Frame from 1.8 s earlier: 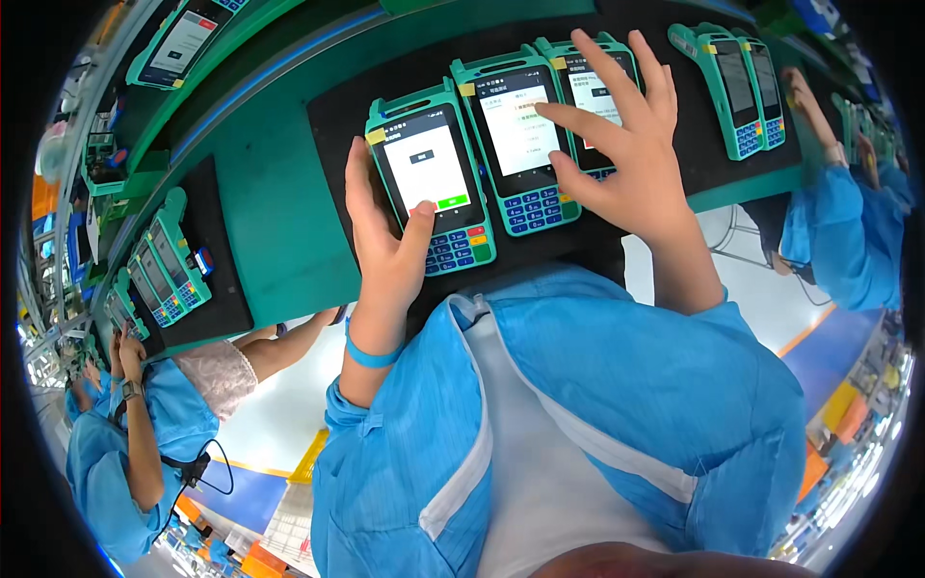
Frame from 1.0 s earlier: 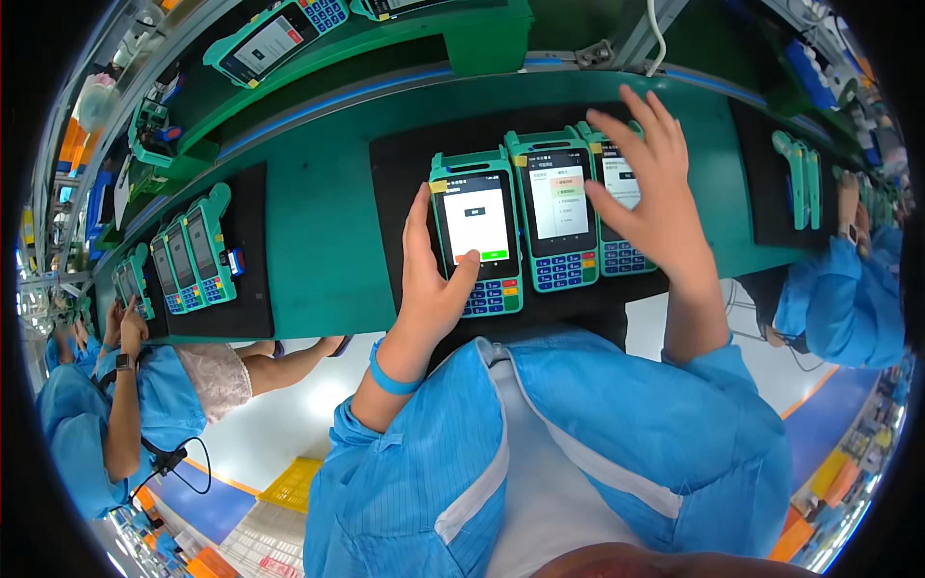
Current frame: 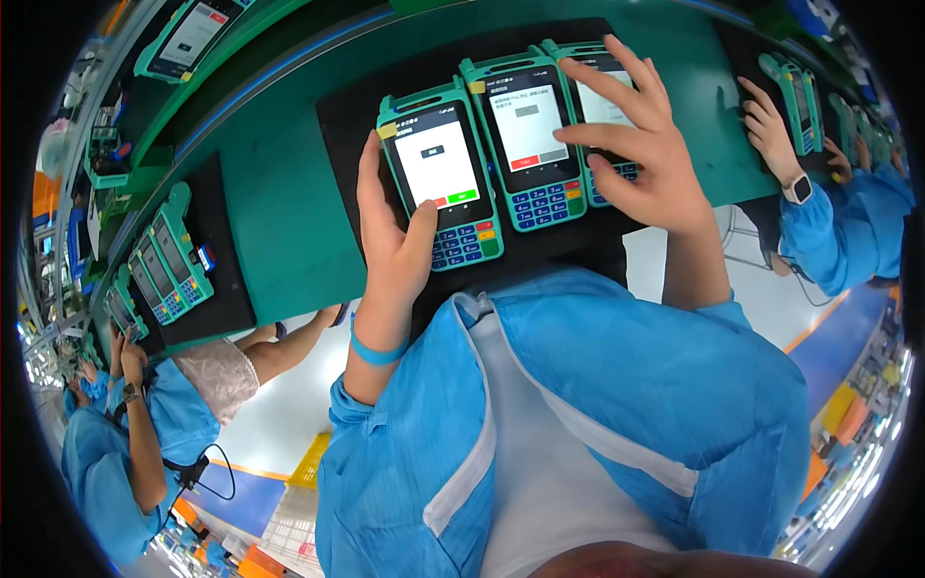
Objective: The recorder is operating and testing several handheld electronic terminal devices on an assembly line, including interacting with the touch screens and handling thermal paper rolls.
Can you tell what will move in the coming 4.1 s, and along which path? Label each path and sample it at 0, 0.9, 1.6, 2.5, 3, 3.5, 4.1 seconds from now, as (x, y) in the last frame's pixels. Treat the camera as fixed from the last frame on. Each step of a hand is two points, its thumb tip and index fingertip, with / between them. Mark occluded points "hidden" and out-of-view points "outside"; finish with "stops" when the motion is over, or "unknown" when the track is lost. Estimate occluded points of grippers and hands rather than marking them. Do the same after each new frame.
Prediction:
green payment terminal: hidden hidden hidden outside outside outside (792, 87)
left hand: (432, 202)/(376, 135) (435, 209)/(386, 137) (437, 210)/(407, 142) (433, 210)/(376, 145) (432, 209)/(377, 144) (414, 209)/(364, 149) (407, 206)/(370, 144)
right hand: (612, 160)/(573, 141) (578, 179)/(544, 170) (596, 154)/(572, 133) outside outside outside (804, 92)/(799, 94)

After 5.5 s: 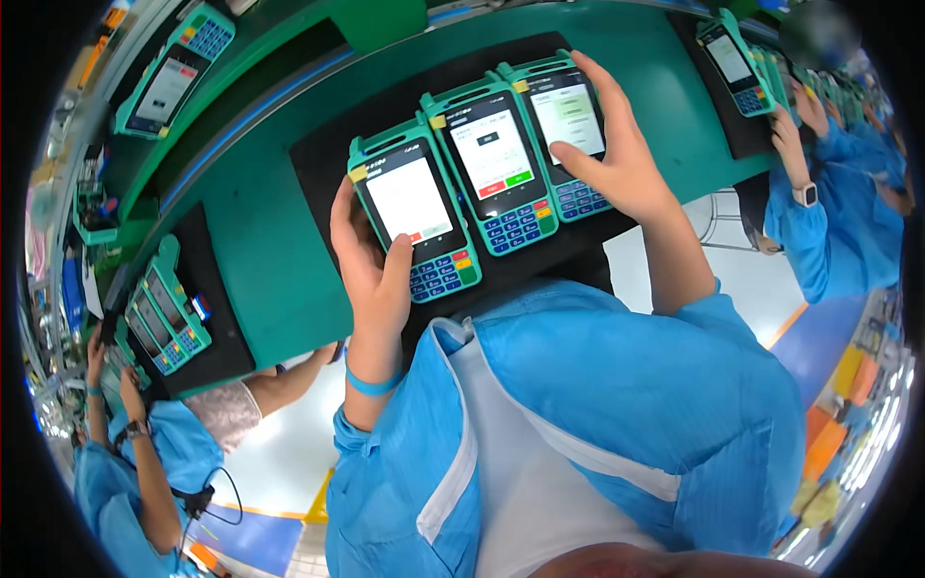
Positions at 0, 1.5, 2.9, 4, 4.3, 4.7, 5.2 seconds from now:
green payment terminal: (173, 306) (173, 306) (227, 267) (252, 258) (280, 239) (276, 245) (250, 270)
green payment terminal: (158, 324) (158, 324) (196, 297) (221, 288) (238, 274) (237, 284) (213, 306)
green payment terminal: (144, 338) (144, 338) (175, 314) (196, 309) (207, 300) (210, 310) (195, 323)
black tray mat: (462, 185) (462, 185) (462, 185) (462, 185) (486, 162) (482, 166) (470, 178)
black tray mat: (185, 309) (185, 309) (236, 284) (253, 266) (277, 254) (271, 267) (237, 302)
left hand: (407, 236)/(346, 180) (260, 293)/(227, 282) (306, 277)/(300, 262) (191, 317)/(187, 319) (197, 316)/(194, 318) (200, 323)/(194, 327) (202, 340)/(179, 328)
right hand: (556, 150)/(579, 61) (573, 133)/(568, 63) (632, 133)/(618, 96) (621, 143)/(618, 95) (511, 190)/(494, 150) (459, 227)/(432, 194) (318, 314)/(275, 276)

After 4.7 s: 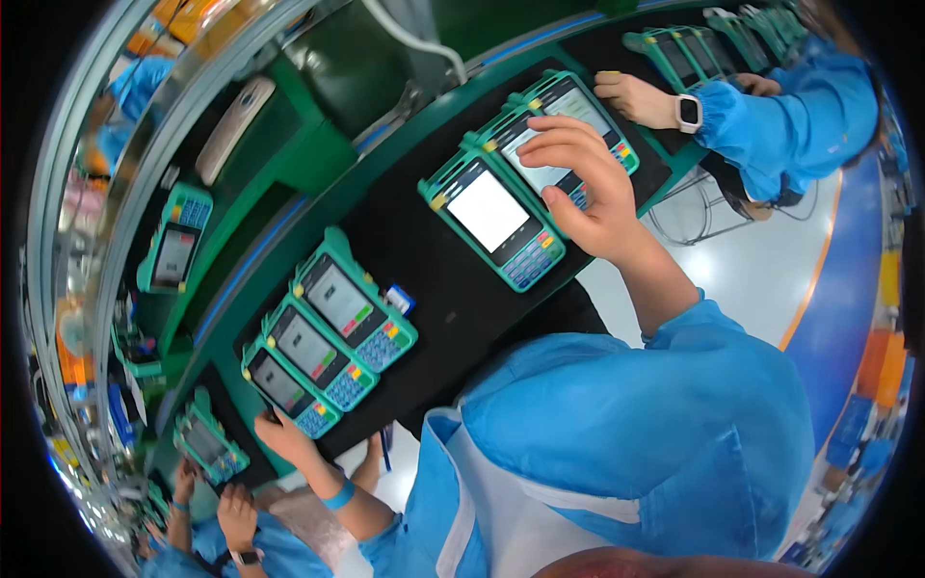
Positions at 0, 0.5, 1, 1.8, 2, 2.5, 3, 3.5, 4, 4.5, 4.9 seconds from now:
left hand: (276, 406)/(268, 412) (291, 405)/(261, 400) (368, 370)/(344, 347) (303, 391)/(283, 375) (298, 381)/(279, 367) (330, 348)/(308, 328) (371, 305)/(346, 281) (275, 409)/(264, 413) (271, 408)/(276, 432) (269, 365)/(270, 389) (275, 370)/(274, 389)
right hand: (551, 192)/(531, 166) (429, 333)/(383, 300) (419, 327)/(371, 282) (424, 325)/(378, 278) (423, 327)/(377, 280) (419, 329)/(375, 281) (421, 330)/(376, 281) (419, 329)/(375, 276) (417, 339)/(377, 279) (416, 306)/(397, 241) (421, 266)/(413, 218)

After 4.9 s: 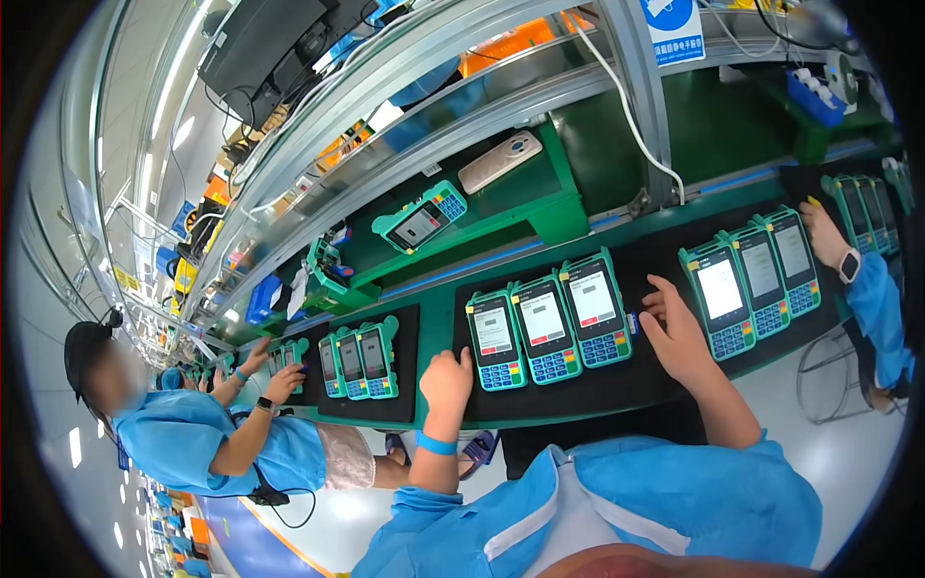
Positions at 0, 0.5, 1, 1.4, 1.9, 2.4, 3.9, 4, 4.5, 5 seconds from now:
left hand: (466, 350)/(452, 364) (413, 376)/(399, 372) (425, 359)/(424, 361) (454, 365)/(453, 363) (414, 379)/(409, 358) (375, 387)/(365, 373) (377, 364)/(371, 347) (382, 363)/(375, 347) (411, 359)/(406, 338) (494, 347)/(458, 318)
right hand: (648, 319)/(655, 280) (646, 328)/(650, 290) (652, 323)/(663, 273) (666, 310)/(679, 266) (668, 306)/(680, 262) (667, 306)/(678, 262) (668, 309)/(680, 264) (668, 309)/(680, 263) (666, 310)/(679, 264) (653, 333)/(646, 291)

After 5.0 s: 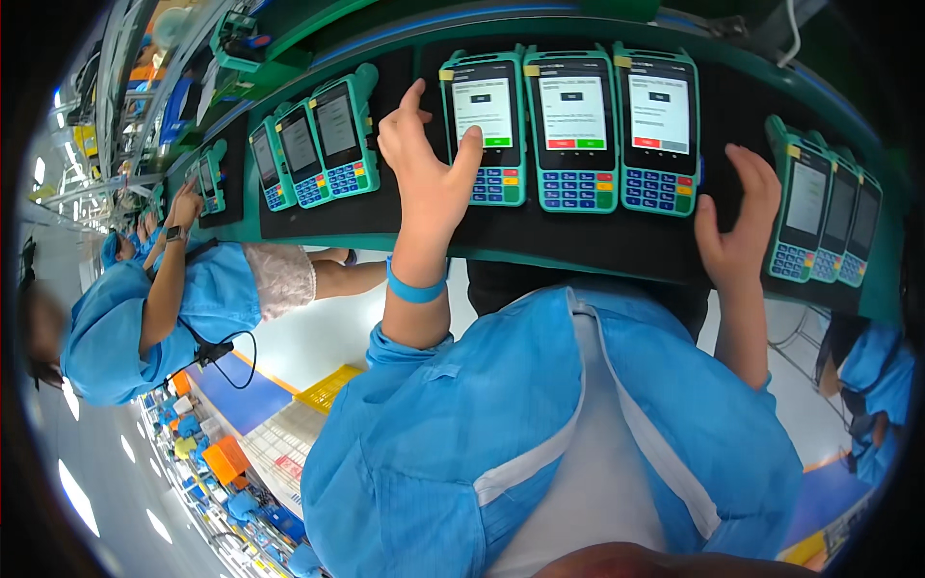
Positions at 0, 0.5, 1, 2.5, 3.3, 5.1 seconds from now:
green payment terminal: (659, 130) (659, 130) (659, 130) (659, 130) (787, 179) (794, 177)
green payment terminal: (572, 130) (572, 130) (572, 130) (572, 130) (747, 167) (748, 164)
green payment terminal: (486, 127) (486, 127) (486, 127) (486, 127) (692, 147) (680, 141)
black tray mat: (581, 152) (581, 152) (581, 152) (599, 133) (710, 171) (698, 159)
left hand: (477, 138)/(423, 88) (426, 158)/(409, 133) (393, 243)/(380, 215) (431, 104)/(416, 74) (636, 170)/(609, 96) (451, 173)/(451, 143)
right hand: (713, 199)/(734, 147) (619, 217)/(608, 161) (654, 160)/(669, 97) (721, 189)/(741, 125) (822, 207)/(827, 179) (829, 198)/(832, 176)

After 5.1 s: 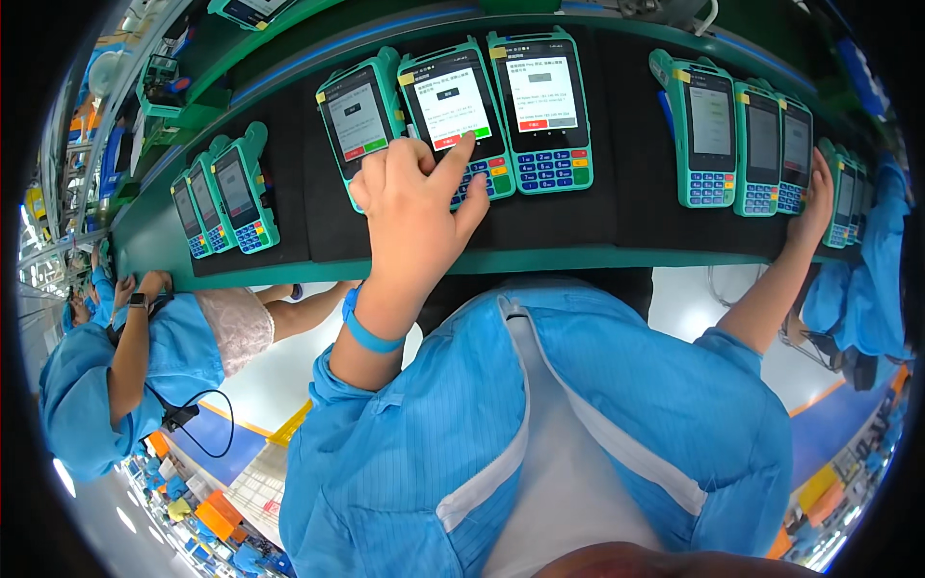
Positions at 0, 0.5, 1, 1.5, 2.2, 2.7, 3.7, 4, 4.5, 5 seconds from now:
left hand: (470, 182)/(470, 146) (400, 179)/(390, 142) (554, 171)/(561, 126) (317, 229)/(298, 206) (290, 239)/(250, 243) (295, 216)/(243, 210) (219, 208)/(201, 216) (212, 206)/(194, 210) (229, 191)/(208, 182) (259, 187)/(242, 171)
right hand: (820, 172)/(818, 151) (824, 177)/(822, 156) (820, 178)/(820, 155) (813, 180)/(807, 165) (824, 193)/(839, 176) (605, 218)/(587, 203) (618, 218)/(603, 191) stops

